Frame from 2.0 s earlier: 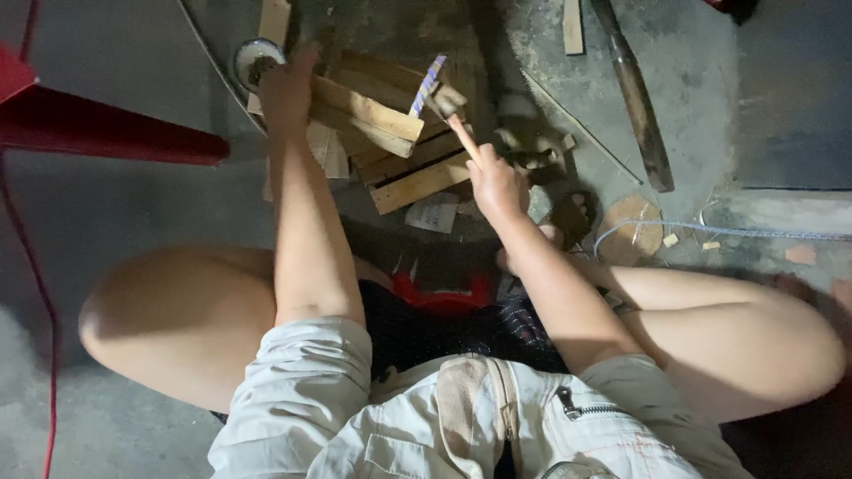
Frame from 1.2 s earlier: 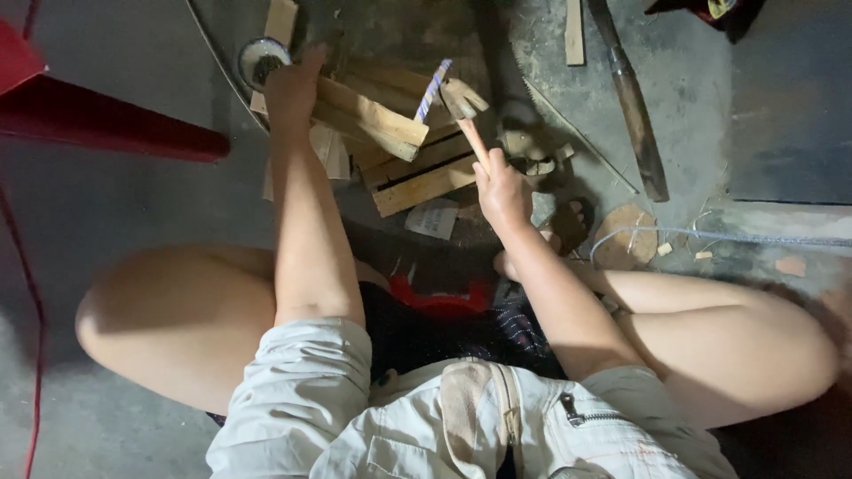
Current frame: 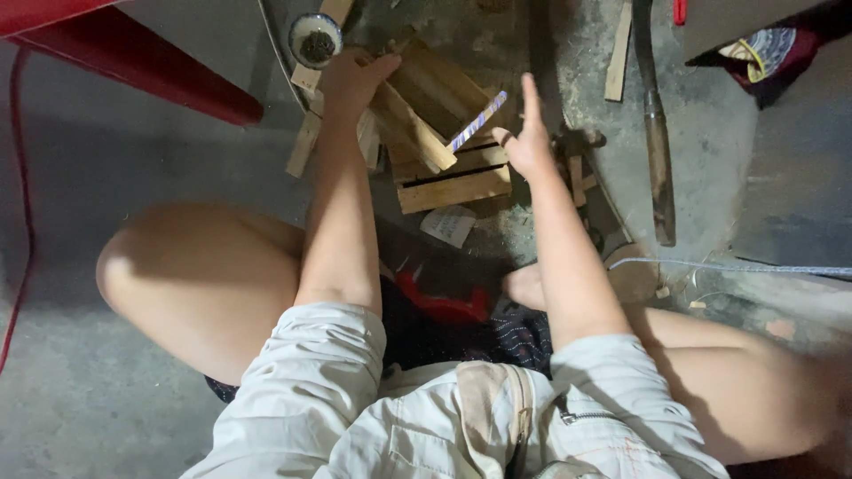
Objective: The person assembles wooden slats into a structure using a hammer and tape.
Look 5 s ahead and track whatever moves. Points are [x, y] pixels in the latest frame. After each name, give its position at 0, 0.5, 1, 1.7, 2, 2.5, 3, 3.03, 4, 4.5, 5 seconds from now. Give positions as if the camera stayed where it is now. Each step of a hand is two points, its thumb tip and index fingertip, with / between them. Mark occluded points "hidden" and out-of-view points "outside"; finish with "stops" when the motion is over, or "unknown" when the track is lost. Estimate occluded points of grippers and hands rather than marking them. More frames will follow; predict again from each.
wooden slat structure with purple hoop: [429, 106] [438, 116] [446, 104] [446, 103] [445, 104] [447, 102] [457, 76] [457, 75] [449, 83] [471, 92] [534, 70]
wide wooden slat: hidden hidden [358, 115] [356, 108] [357, 101] [359, 70] [348, 8] [351, 4] [365, 15] [342, 94] [349, 104]
narrow wooden slat: hidden hidden hidden hidden hidden hidden hidden hidden hidden [407, 98] [437, 106]
left hand: [399, 58]/[373, 75] [407, 56]/[371, 78] [318, 79]/[331, 88] [343, 148]/[353, 163] [354, 154]/[356, 159] [350, 112]/[349, 118] [360, 48]/[360, 44] [365, 43]/[363, 45] [338, 43]/[341, 28] [331, 134]/[340, 140] [393, 99]/[373, 76]
right hand: [495, 130]/[526, 72] [486, 128]/[481, 118] [500, 121]/[497, 121] [510, 126]/[506, 127] [506, 134]/[503, 134] [506, 138]/[501, 138] [500, 133]/[494, 139] [500, 133]/[494, 139] [505, 131]/[497, 138] [532, 132]/[526, 127] [564, 128]/[561, 124]

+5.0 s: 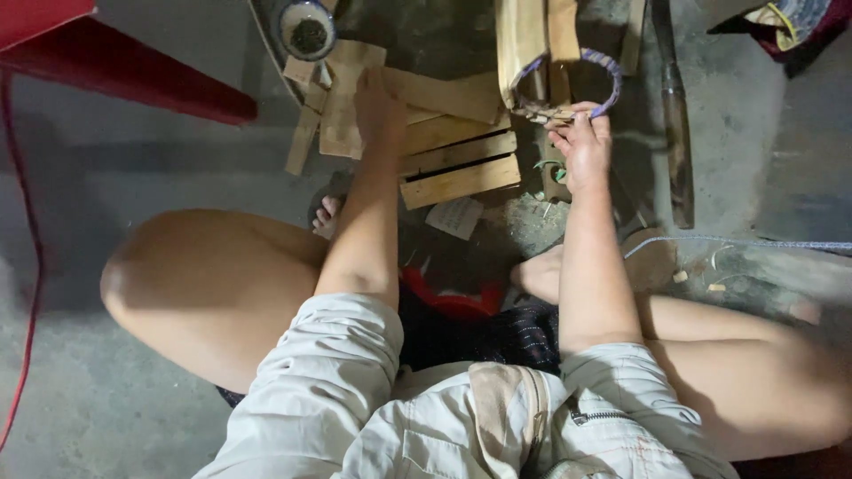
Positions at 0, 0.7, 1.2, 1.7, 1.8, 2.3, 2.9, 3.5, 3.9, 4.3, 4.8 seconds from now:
wooden slat structure with purple hoop: [546, 51] [573, 54] [597, 31] [515, 40] [479, 51] [424, 90] [440, 85] [444, 127] [436, 124] [442, 134] [444, 130]
wide wooden slat: [347, 97] [347, 97] [347, 97] [352, 88] [354, 90] [335, 36] [353, 16] [421, 23] [424, 24] [432, 29] [431, 23]
narrow wooden slat: [442, 96] [470, 110] [544, 149] [538, 145] stops
left hand: [395, 89]/[373, 65] [437, 107]/[441, 93] [519, 167]/[494, 140] [355, 126]/[327, 122] [367, 128]/[323, 124] [345, 68]/[348, 72] [365, 47]/[356, 29] [413, 41]/[411, 25] [418, 41]/[420, 29] [418, 51]/[419, 41] [410, 38]/[413, 48]
right hand: [580, 112]/[575, 109] [603, 116]/[597, 112] [631, 92]/[627, 82] [560, 99]/[563, 94] [525, 113]/[527, 112] [489, 134]/[483, 127] [489, 135]/[489, 145] [495, 138]/[489, 127] [491, 144]/[491, 122] [515, 166]/[498, 117] [510, 167]/[498, 126]

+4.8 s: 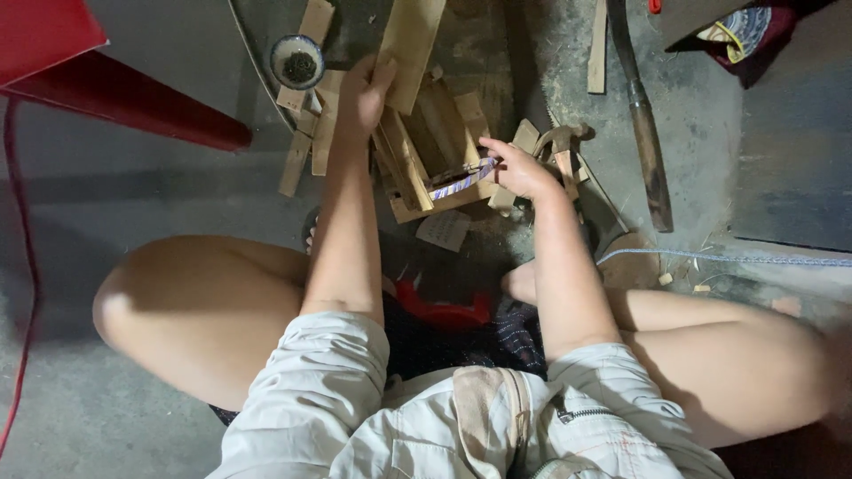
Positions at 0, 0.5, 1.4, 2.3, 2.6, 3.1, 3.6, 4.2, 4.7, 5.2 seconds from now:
wooden slat structure with purple hoop: [429, 144] [415, 154] [426, 142] [436, 116] [444, 117] [447, 117] [459, 116] [457, 122] [456, 120] [449, 117]
wide wooden slat: [411, 48] [416, 44] [482, 119] hidden hidden hidden hidden hidden hidden hidden
left hand: [393, 61]/[396, 71] [392, 59]/[377, 88] [364, 92]/[371, 111] [418, 91]/[412, 88] [432, 94]/[417, 101] [441, 91]/[419, 104] [456, 89]/[423, 106] [439, 93]/[403, 102] [426, 110]/[421, 105] [412, 117]/[397, 136]
right hand: [493, 176]/[479, 140] [425, 111]/[429, 105] [505, 162]/[505, 158] [483, 145]/[466, 147] [481, 174]/[485, 154] [467, 151]/[457, 145] [491, 194]/[483, 156] [497, 185]/[494, 188] [496, 188]/[496, 189] [491, 181]/[487, 183]

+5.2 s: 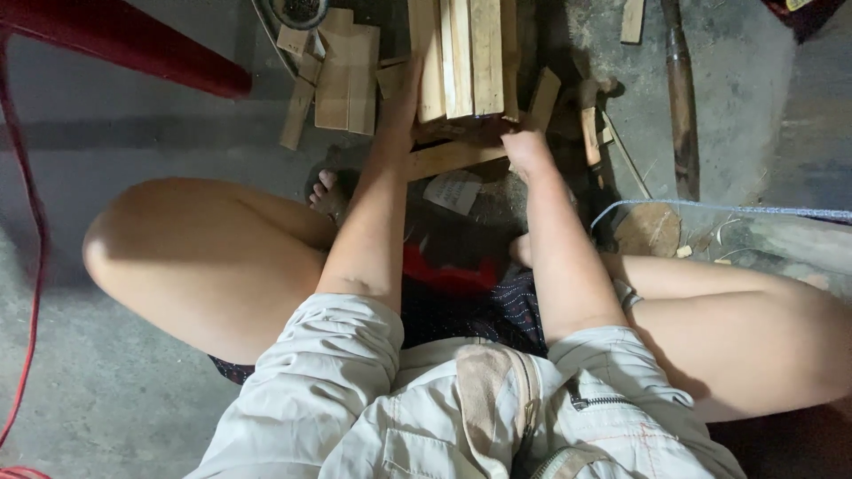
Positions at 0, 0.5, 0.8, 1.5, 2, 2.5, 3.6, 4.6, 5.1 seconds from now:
wooden slat structure with purple hoop: [463, 60] [461, 67] [463, 66] [467, 71] [465, 69] [468, 65] [476, 49] [484, 55] [474, 44]
small bowl of nails: [300, 8] [300, 8] [300, 8] [300, 8] [300, 8] [300, 8] [300, 8] [349, 85] [341, 76]
left hand: [420, 55]/[405, 81] [411, 52]/[425, 80] [417, 61]/[415, 75] [435, 64]/[432, 72] [457, 66]/[443, 90] [460, 59]/[446, 62] [342, 41]/[347, 62] [332, 81]/[321, 74] [337, 84]/[336, 66]
right hand: [505, 135]/[501, 139] [485, 143]/[484, 132] [501, 139]/[493, 129] [505, 140]/[496, 127] [490, 137]/[492, 118] [502, 132]/[493, 116] [519, 128]/[520, 113] [519, 132]/[525, 110] [519, 124]/[516, 107]

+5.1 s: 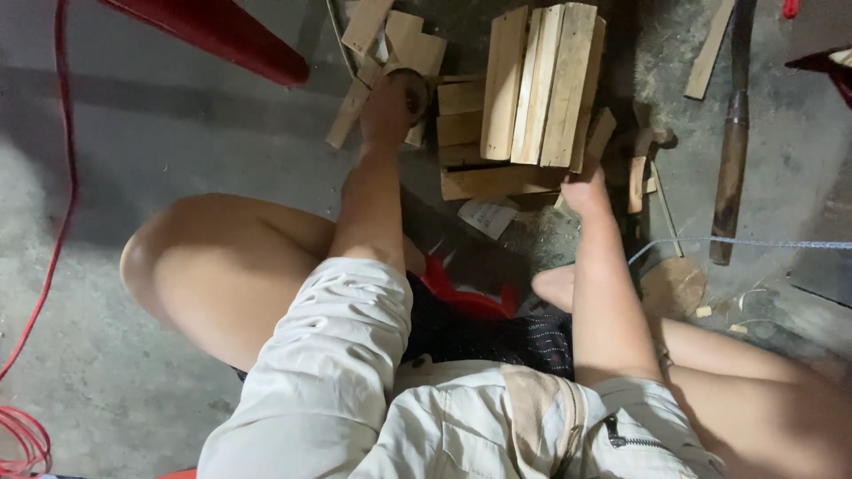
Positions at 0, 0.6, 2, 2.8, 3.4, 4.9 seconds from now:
left hand: [400, 104]/[402, 87] [394, 89]/[399, 91] [394, 99]/[394, 101] [389, 100]/[399, 99] [402, 105]/[403, 95] [454, 58]/[450, 54]

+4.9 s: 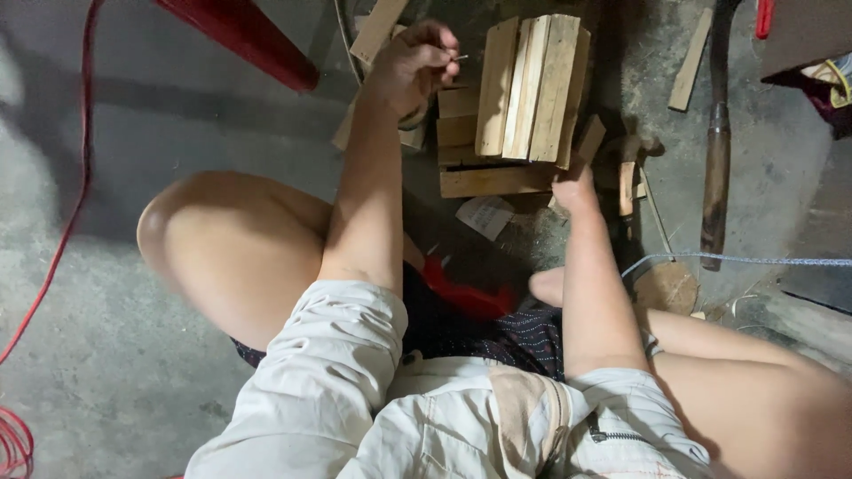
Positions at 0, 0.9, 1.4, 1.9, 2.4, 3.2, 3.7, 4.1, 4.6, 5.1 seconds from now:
left hand: [453, 53]/[449, 48] [392, 111]/[389, 111] [390, 103]/[394, 113] [404, 95]/[408, 91] [398, 94]/[392, 101] [400, 86]/[401, 94] [399, 86]/[402, 86] [408, 93]/[401, 89] [401, 103]/[406, 84] [393, 95]/[401, 84]

